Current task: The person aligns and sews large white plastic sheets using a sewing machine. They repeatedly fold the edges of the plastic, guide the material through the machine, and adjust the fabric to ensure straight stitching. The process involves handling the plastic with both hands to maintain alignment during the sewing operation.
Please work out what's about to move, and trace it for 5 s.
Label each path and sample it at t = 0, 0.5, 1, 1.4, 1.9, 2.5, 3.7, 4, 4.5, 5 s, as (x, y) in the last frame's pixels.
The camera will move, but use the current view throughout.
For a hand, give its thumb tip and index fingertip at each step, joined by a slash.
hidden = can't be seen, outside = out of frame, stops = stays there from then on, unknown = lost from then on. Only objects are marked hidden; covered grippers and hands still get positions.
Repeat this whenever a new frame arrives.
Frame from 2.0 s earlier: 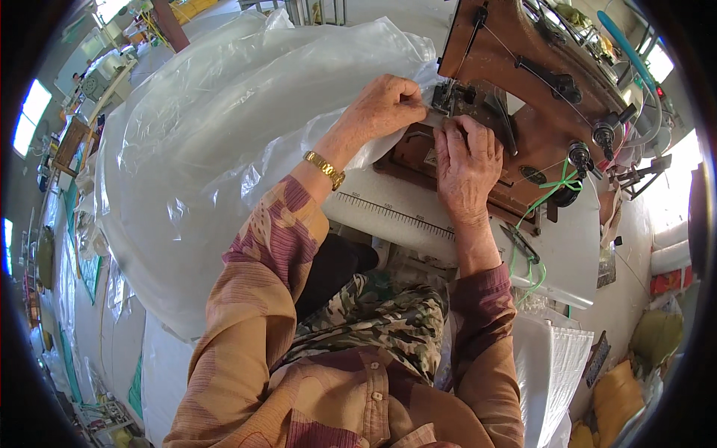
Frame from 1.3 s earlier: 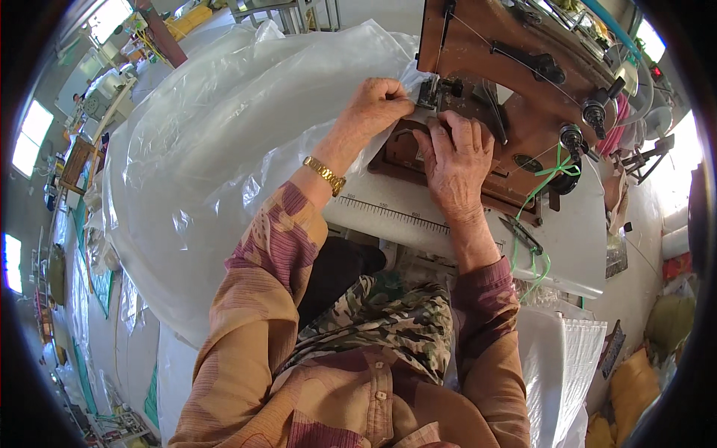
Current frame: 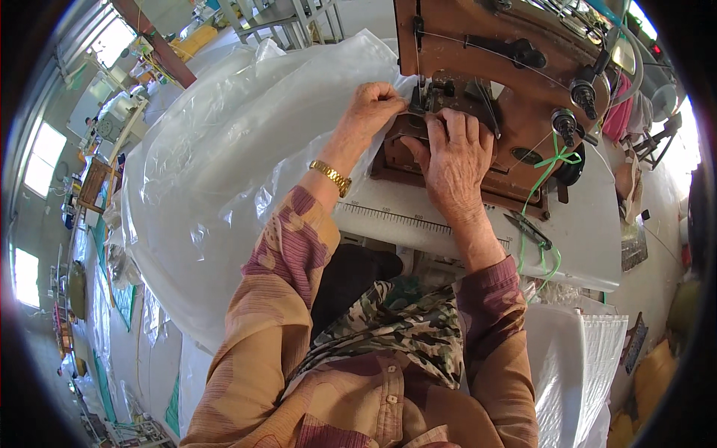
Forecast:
large translucent white plastic sheet: (247, 140) (247, 142) (249, 142) (264, 128) (269, 133) (277, 135) (246, 183) (238, 195) (271, 204) (247, 217)
left hand: (404, 102)/(401, 108) (404, 100)/(400, 107) (374, 85)/(363, 78) (316, 130)/(299, 127) (313, 128)/(305, 130) (313, 125)/(305, 129) (240, 204)/(249, 204) (239, 191)/(240, 188) (253, 175)/(236, 160) (133, 255)/(130, 255)
right hand: (410, 140)/(430, 115) (409, 140)/(431, 115) (409, 142)/(431, 117) (397, 142)/(412, 123) outside outside (312, 242)/(319, 245) (304, 285)/(295, 271) (383, 334)/(375, 305) (360, 319)/(350, 309)

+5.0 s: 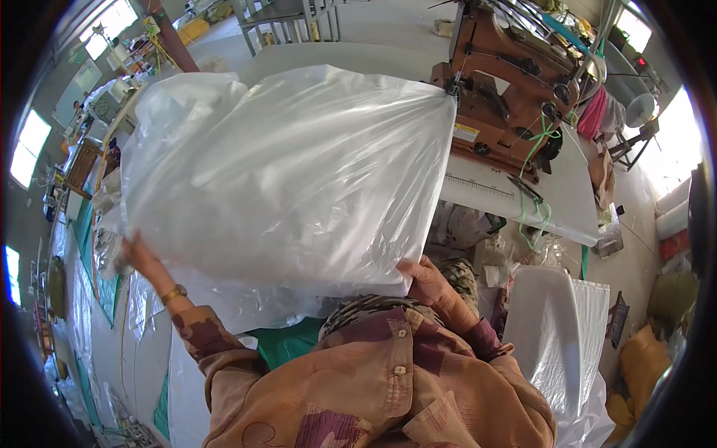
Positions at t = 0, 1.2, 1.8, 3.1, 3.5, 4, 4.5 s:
large translucent white plastic sheet: (286, 179) (310, 190) (308, 193) (306, 175) (299, 178) (314, 156) (307, 139)
left hand: (141, 226)/(135, 227) (401, 230)/(400, 227) (411, 242)/(409, 229) (419, 239)/(427, 219) (415, 239)/(424, 219) (424, 206)/(433, 189) (444, 138)/(446, 121)
right hand: (402, 262)/(390, 257) (393, 272)/(401, 277) (389, 275)/(397, 275) (454, 25)/outside (474, 15)/outside (462, 150)/(469, 163) (462, 152)/(465, 161)

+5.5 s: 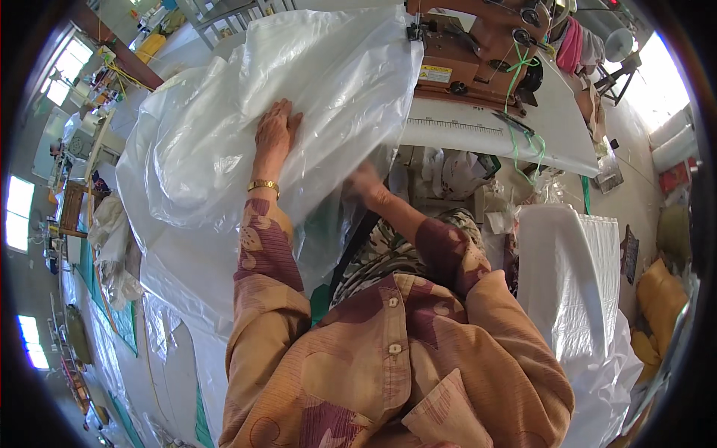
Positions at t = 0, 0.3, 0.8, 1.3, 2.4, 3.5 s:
large translucent white plastic sheet: (280, 123) (277, 125) (298, 140) (285, 149) (285, 153) (290, 101)
left hand: (297, 114)/(287, 103) (294, 116)/(285, 106) (289, 114)/(281, 101) (392, 197)/(385, 187) (392, 209)/(389, 179) (408, 104)/(410, 95)
right hand: (334, 170)/(331, 166) (311, 203)/(304, 202) (386, 257)/(370, 258) (385, 247)/(371, 245) (407, 133)/(405, 154) (421, 78)/(416, 98)

